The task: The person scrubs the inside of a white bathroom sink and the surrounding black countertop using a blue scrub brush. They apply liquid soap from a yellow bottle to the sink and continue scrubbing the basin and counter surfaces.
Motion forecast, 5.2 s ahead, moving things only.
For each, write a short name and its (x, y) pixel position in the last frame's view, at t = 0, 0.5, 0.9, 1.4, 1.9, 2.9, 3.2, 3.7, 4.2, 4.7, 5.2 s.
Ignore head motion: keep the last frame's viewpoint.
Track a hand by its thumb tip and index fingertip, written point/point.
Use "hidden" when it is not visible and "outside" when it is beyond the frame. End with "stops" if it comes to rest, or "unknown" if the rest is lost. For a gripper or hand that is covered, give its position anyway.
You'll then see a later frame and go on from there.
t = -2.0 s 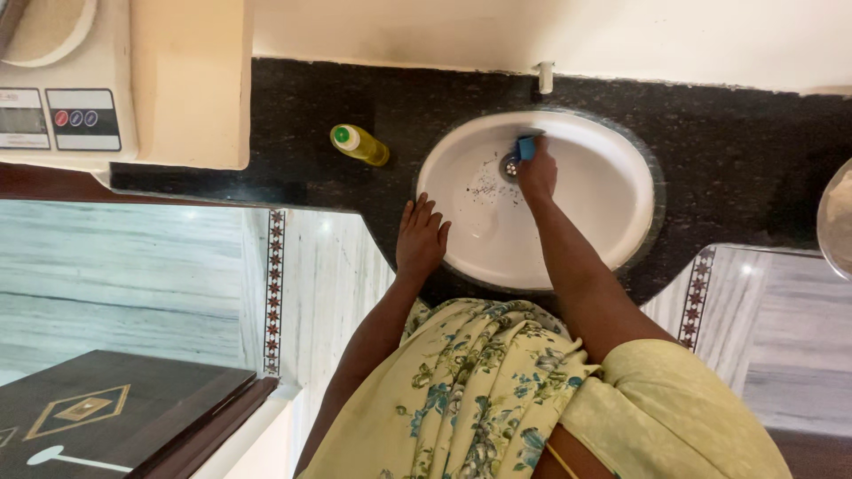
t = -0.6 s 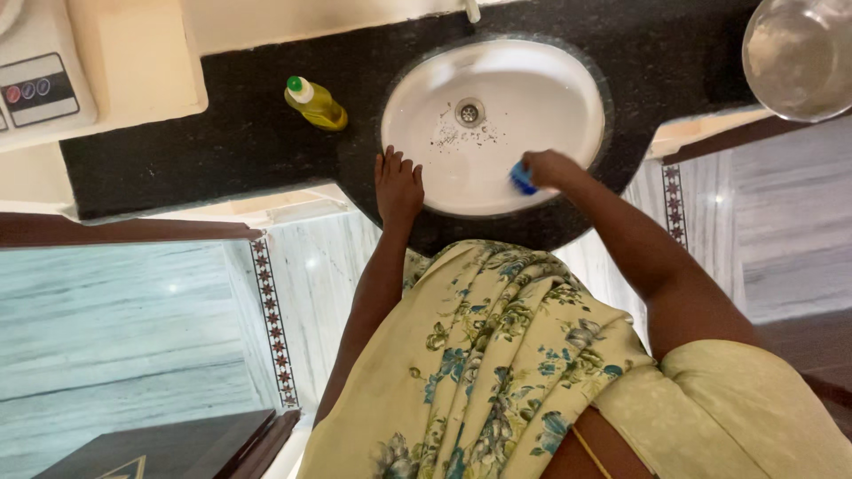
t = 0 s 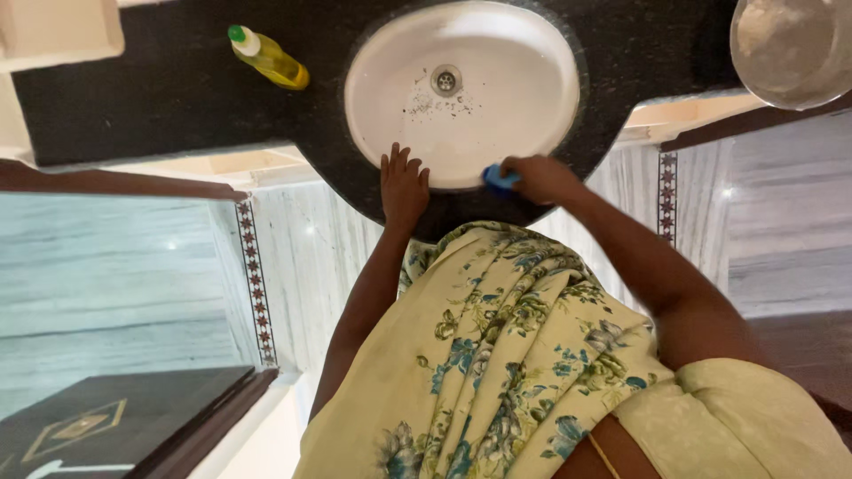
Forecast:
blue scrub brush: (505, 178) (466, 214) (564, 179) (495, 220) (592, 97) (577, 73) (566, 61) (446, 19) outside outside outside
left hand: (425, 168)/(419, 162) (418, 171)/(417, 166) (409, 173)/(409, 170) (394, 169)/(394, 169) (403, 163)/(400, 162) (547, 187)/(531, 161) (550, 184)/(533, 160) (537, 179)/(524, 155) (531, 167)/(515, 143) stops
right hand: (515, 189)/(506, 173) (473, 223)/(455, 205) (568, 184)/(556, 171) (511, 221)/(491, 199) (594, 112)/(595, 78) (591, 80)/(577, 59) (583, 73)/(569, 50) (473, 25)/(444, 6) (631, 5)/outside outside outside

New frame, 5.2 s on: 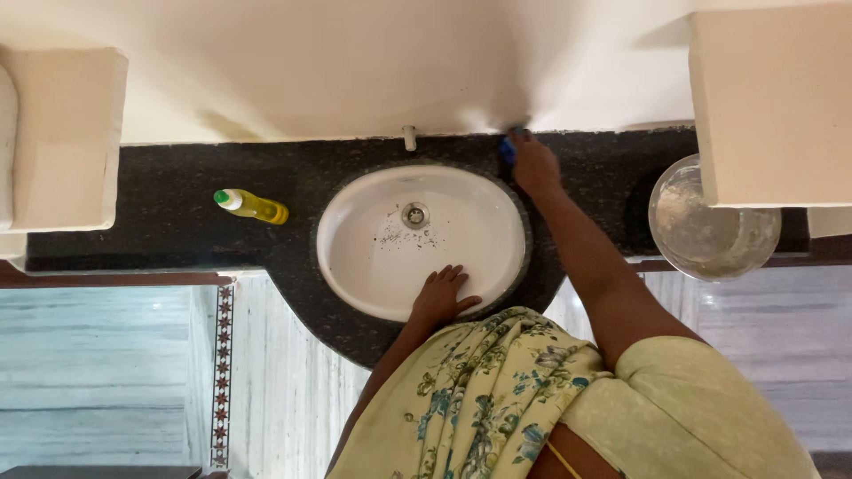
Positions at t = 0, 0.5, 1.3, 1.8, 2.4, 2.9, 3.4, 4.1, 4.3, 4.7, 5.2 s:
blue scrub brush: (509, 152) (484, 150) (573, 142) (513, 189) (483, 158) (581, 136) (470, 170) (462, 153) (444, 141) (625, 135) (557, 166)
right hand: (525, 160)/(513, 124) (497, 177)/(500, 140) (578, 152)/(591, 142) (517, 190)/(523, 174) (479, 168)/(495, 138) (577, 143)/(583, 151) (484, 183)/(487, 164) (481, 173)/(468, 156) (463, 156)/(449, 136) (610, 156)/(612, 147) (572, 183)/(561, 166)

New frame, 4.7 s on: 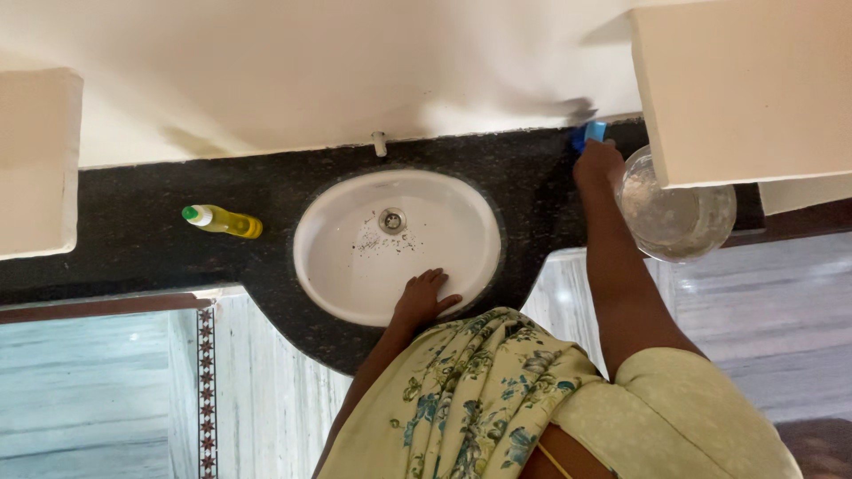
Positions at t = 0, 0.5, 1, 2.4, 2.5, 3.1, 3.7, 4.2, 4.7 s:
blue scrub brush: (594, 134) (531, 169) (524, 203) (495, 263) (510, 231) (493, 265) (499, 214) (484, 216) (493, 156)
left hand: (458, 299)/(444, 276) (455, 297)/(441, 275) (450, 293)/(436, 273) (440, 282)/(427, 270) (438, 284)/(425, 273) (439, 286)/(423, 273) (485, 267)/(476, 248) (479, 243)/(486, 252) (486, 181)/(491, 192)
right hand: (581, 156)/(582, 146) (546, 185)/(534, 168) (532, 225)/(525, 211) (508, 289)/(495, 265) (518, 254)/(511, 233) (510, 289)/(493, 267) (492, 230)/(502, 205) (480, 236)/(484, 212) (563, 270)/(556, 262)

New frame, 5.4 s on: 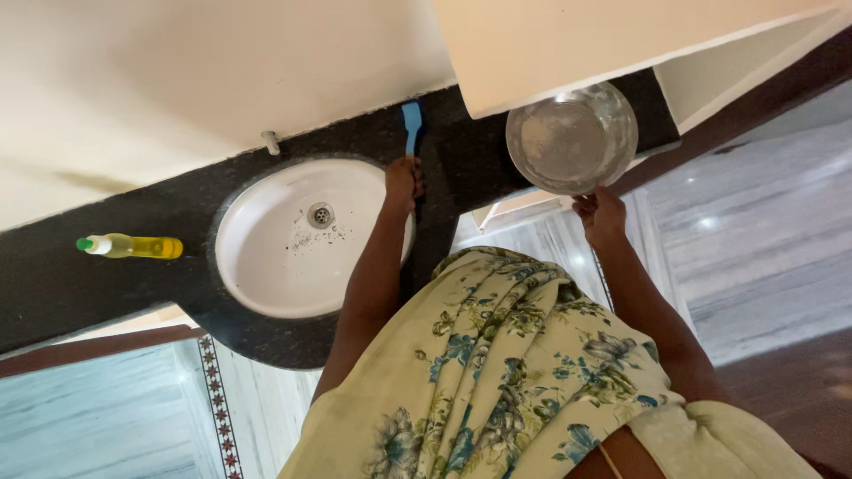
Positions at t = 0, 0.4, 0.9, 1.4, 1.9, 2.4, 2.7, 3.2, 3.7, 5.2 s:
blue scrub brush: (411, 132) (423, 204) (425, 163) (457, 220) (487, 212) (476, 240) (468, 238) (466, 225) (451, 177) (421, 139)
round steel bowl: (571, 136) (577, 135) (623, 191) (608, 247) (590, 261) hidden hidden hidden hidden hidden
left hand: (410, 156)/(418, 162) (414, 232)/(421, 240) (419, 187)/(424, 196) (446, 249)/(452, 261) (475, 242)/(481, 256) (461, 272)/(467, 284) (453, 269)/(461, 280) (462, 253)/(470, 263) (470, 217)/(474, 225) (471, 226)/(461, 202)
right hand: (599, 181)/(592, 184) (602, 180)/(599, 181) (653, 232)/(644, 221) (623, 275)/(627, 277) (591, 276)/(597, 275) (565, 216)/(564, 215) (552, 196)/(548, 197) (517, 248)/(514, 258) (455, 188)/(453, 152) (437, 145)/(421, 124)

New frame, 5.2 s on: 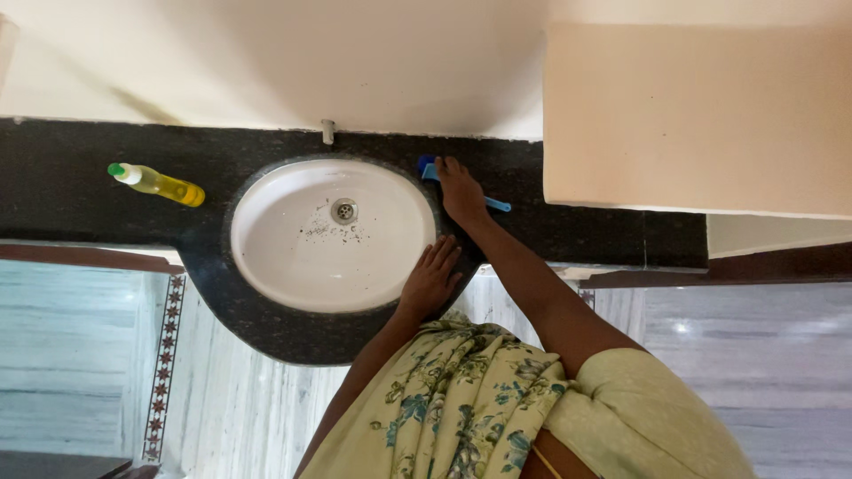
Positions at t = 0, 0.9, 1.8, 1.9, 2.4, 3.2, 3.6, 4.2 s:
blue scrub brush: (434, 173) (545, 196) (484, 245) (449, 258) (531, 227) (436, 236) (604, 218) (583, 206)
left hand: (460, 275)/(456, 248) (446, 273)/(431, 239) (431, 269)/(422, 236) (425, 267)/(420, 236) (425, 268)/(420, 236) (433, 267)/(419, 234) (431, 261)/(416, 231) (442, 261)/(427, 231)
right hand: (449, 184)/(439, 159) (547, 211)/(553, 196) (491, 259)/(501, 232) (456, 280)/(463, 251) (532, 240)/(545, 221) (446, 251)/(449, 221) (595, 225)/(615, 205) (583, 221)/(604, 197)

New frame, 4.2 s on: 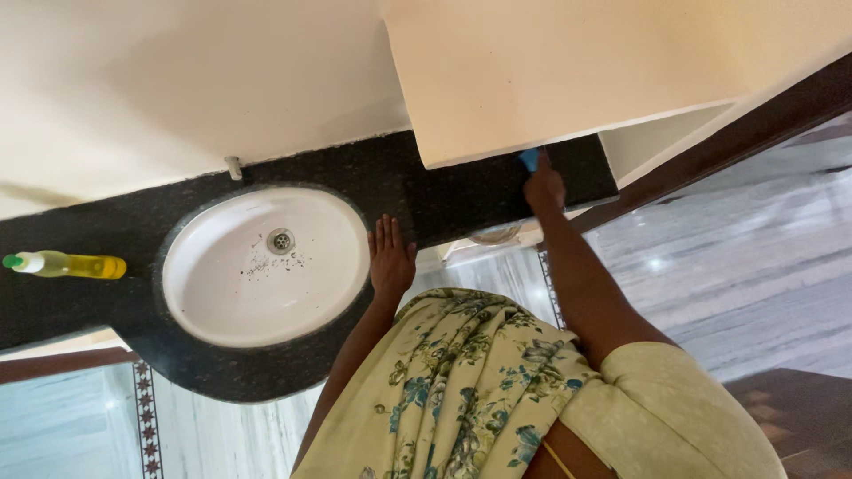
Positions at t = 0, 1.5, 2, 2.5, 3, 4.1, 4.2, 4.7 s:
blue scrub brush: (531, 161) hidden (406, 177) (477, 164) (551, 151) (522, 177) (509, 184) (544, 178)
left hand: (413, 244)/(391, 219) (441, 230)/(423, 206) stops
right hand: (535, 174)/(548, 147) (511, 137)/(512, 134) (429, 185)/(413, 162) (522, 112)/(532, 103) (481, 116)/(487, 101) (475, 154)/(472, 136) (461, 165)/(456, 151) (492, 141)/(497, 126)

